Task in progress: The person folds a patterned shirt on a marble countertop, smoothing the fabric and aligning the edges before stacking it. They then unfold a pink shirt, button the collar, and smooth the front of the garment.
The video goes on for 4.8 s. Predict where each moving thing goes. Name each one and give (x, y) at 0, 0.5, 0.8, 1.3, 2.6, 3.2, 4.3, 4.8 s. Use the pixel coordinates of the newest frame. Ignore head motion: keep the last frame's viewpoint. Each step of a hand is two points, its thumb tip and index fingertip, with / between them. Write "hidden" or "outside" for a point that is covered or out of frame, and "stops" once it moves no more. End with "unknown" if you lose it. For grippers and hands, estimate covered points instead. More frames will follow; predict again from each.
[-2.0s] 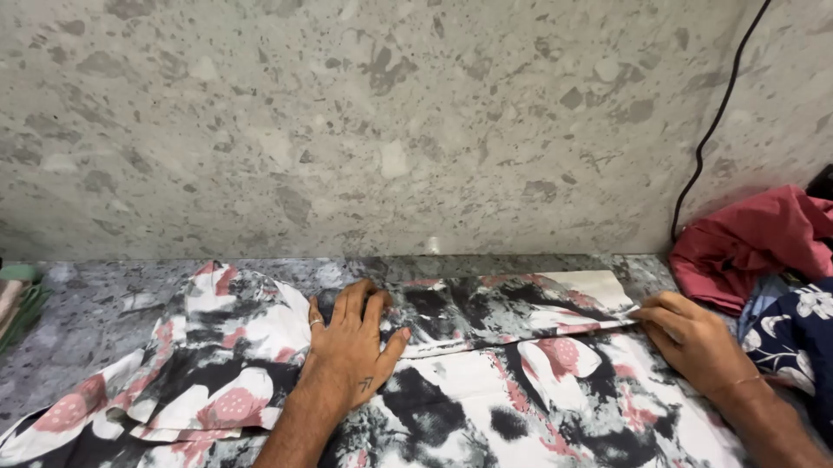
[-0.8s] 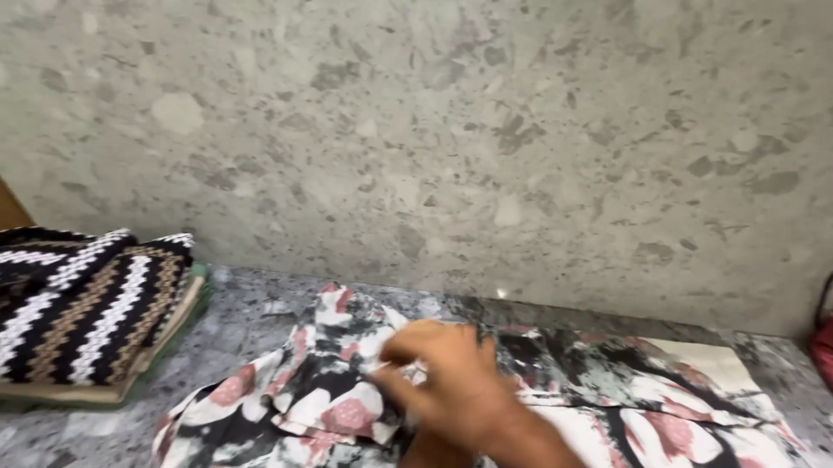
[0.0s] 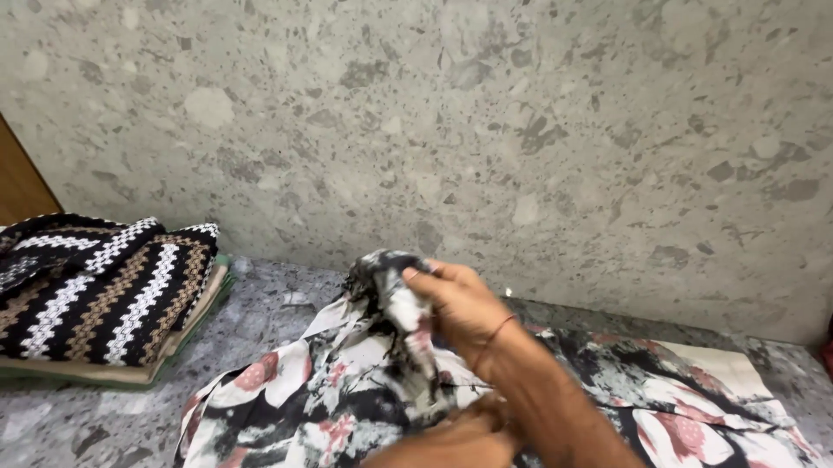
black, white and pink patterned shirt: (456, 396) (475, 429) (470, 435) (468, 414) (470, 417) (444, 414) (456, 417) (470, 421)
left hand: (500, 442)/(508, 430) (379, 345)/(381, 311) (368, 316)/(343, 323) (363, 320)/(341, 315) (367, 319)/(350, 321) (367, 323)/(342, 325) (362, 319)/(355, 311) (433, 368)/(419, 319)
right hand: (403, 277)/(397, 285) (441, 285)/(433, 297) (431, 365)/(444, 328) (448, 336)/(461, 291) (467, 339)/(502, 311) (437, 366)/(453, 378) (464, 348)/(488, 344) (491, 362)/(501, 325)

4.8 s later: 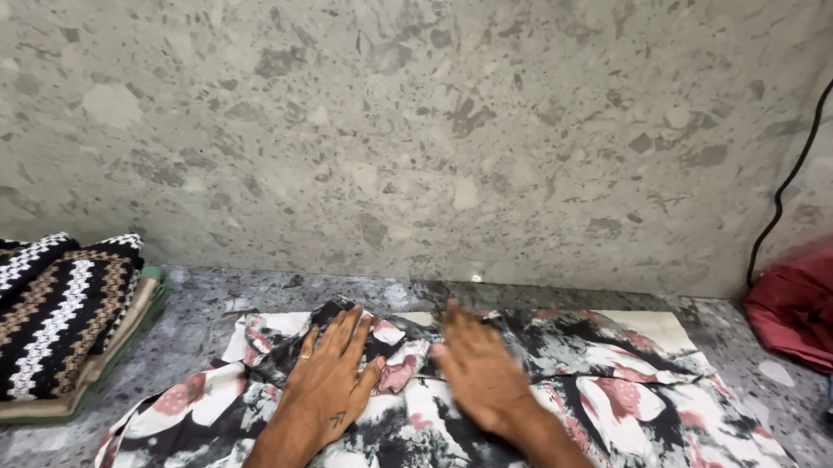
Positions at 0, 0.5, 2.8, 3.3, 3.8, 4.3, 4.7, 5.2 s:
black, white and pink patterned shirt: (419, 409) (441, 403) outside (451, 457) (437, 446) (473, 435) (468, 433) (466, 423)
right hand: (436, 348)/(447, 308) (571, 354)/(590, 330) outside outside outside (799, 443)/(787, 424) (794, 427)/(788, 400) (680, 371)/(665, 351)

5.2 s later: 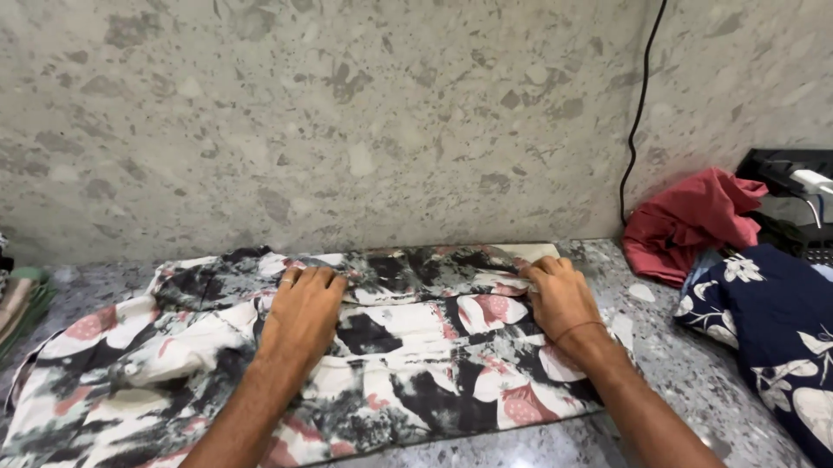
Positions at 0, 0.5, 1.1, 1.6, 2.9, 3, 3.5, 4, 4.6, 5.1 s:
black, white and pink patterned shirt: (354, 358) (341, 356) (344, 364) (352, 352) (322, 352) (331, 351) (306, 363) (312, 355) (332, 350) (350, 354)
left hand: (328, 301)/(342, 281) (310, 315)/(325, 299) (298, 356)/(300, 333) (323, 406)/(327, 369) (13, 425)/(78, 424) (5, 426)/(82, 417) (74, 408)/(62, 394) (44, 400)/(8, 376) (65, 367)/(59, 375) (107, 356)/(65, 333)
right hand: (535, 289)/(524, 274) (560, 294)/(548, 284) (561, 336)/(558, 329) (469, 384)/(477, 322) (255, 301)/(253, 306) (232, 315)/(220, 317) (225, 448)/(172, 452) (220, 392)/(214, 389) (234, 369)/(248, 360) (248, 376)/(256, 334)

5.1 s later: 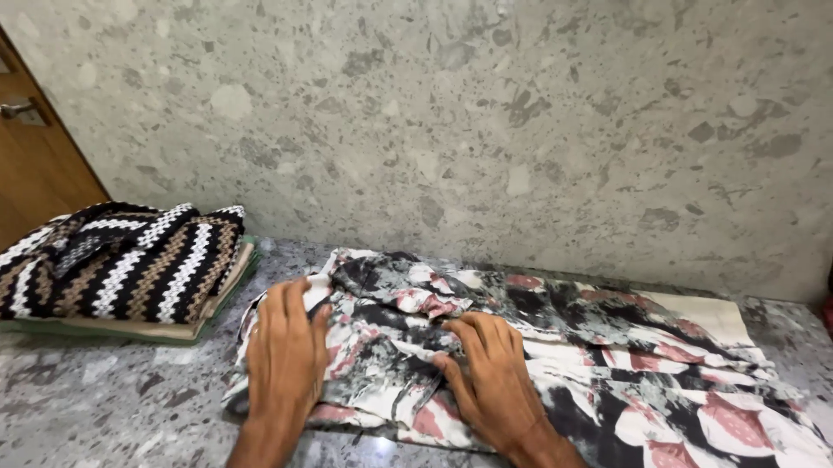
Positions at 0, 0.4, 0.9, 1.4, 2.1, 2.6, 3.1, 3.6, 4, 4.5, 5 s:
black, white and pink patterned shirt: (527, 364) (490, 366) (522, 363) (501, 354) (506, 353) (503, 339) (519, 346) (511, 352) (511, 351) (510, 362) (469, 351)
left hand: (331, 311)/(308, 286) (359, 341)/(329, 294) (394, 331)/(364, 284) (562, 449)/(566, 386) (595, 362)/(605, 329) (544, 363)/(579, 339) (640, 395)/(612, 324) (635, 395)/(605, 331) (641, 386)/(612, 326) (576, 310)/(579, 305) (535, 307)/(583, 300)
right hand: (438, 359)/(448, 323) (501, 378)/(508, 322) (669, 386)/(693, 326) (668, 428)/(670, 372) (782, 378)/(793, 342) (808, 362)/(786, 344) (719, 373)/(729, 332) (750, 342)/(811, 341) (767, 341)/(800, 355) (760, 313)/(798, 297) (616, 269)/(632, 256)

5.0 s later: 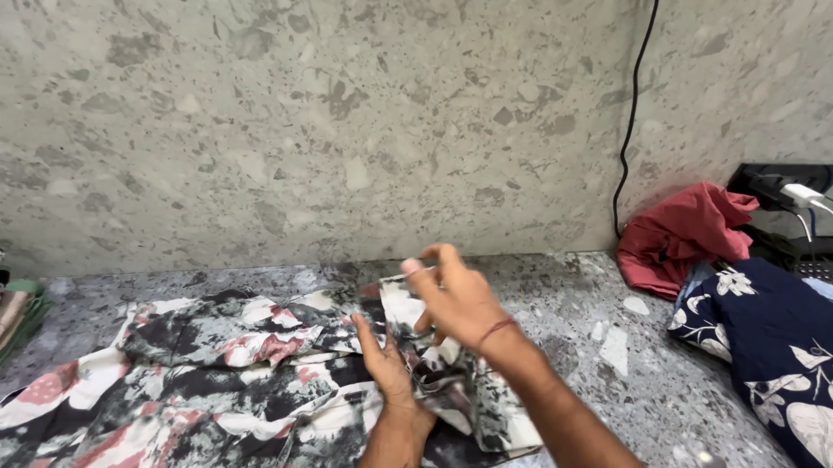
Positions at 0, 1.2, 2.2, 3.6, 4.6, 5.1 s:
black, white and pink patterned shirt: (286, 383) (304, 383) (308, 368) stops
left hand: (356, 316)/(407, 296) (419, 321)/(423, 302) (424, 330)/(427, 305) (417, 313)/(424, 305) (405, 329)/(420, 319) (432, 353)/(422, 315)
right hand: (412, 267)/(432, 250) (441, 355)/(472, 330) (434, 374)/(437, 327) (470, 382)/(430, 344) (448, 370)/(438, 343) (451, 359)/(458, 324)

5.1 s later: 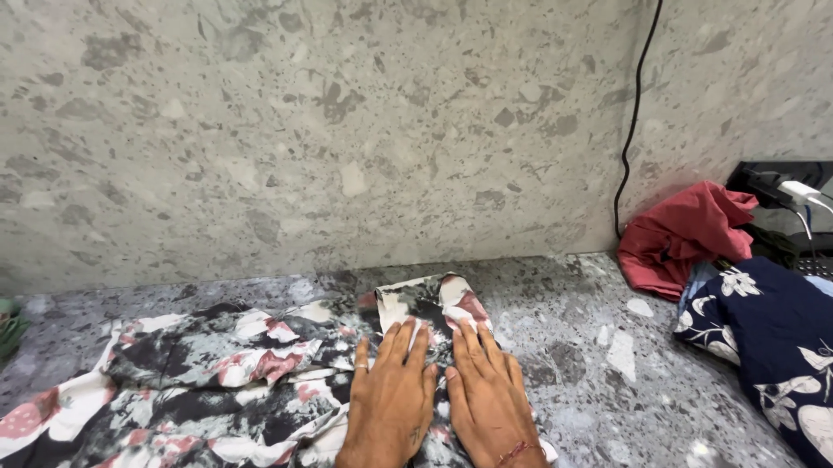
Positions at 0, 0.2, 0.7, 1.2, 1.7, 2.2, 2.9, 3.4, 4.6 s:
black, white and pink patterned shirt: (297, 387) (291, 397) (306, 410) (246, 430) (256, 417) (267, 413) (262, 419) (262, 421) (269, 416)
left hand: (432, 367)/(420, 327) (431, 372)/(410, 328) (368, 349)/(353, 323) (295, 353)/(338, 340) (328, 348)/(301, 298) (300, 357)/(291, 346) (310, 359)/(311, 333) (320, 349)/(320, 329) (390, 328)/(381, 302)
right hand: (452, 374)/(458, 335) (466, 343)/(488, 321) (480, 294)/(499, 274) (343, 311)/(349, 309) (352, 371)/(378, 327) (346, 386)/(389, 327) (313, 372)/(333, 376) (348, 365)/(355, 355) (424, 320)/(413, 305)

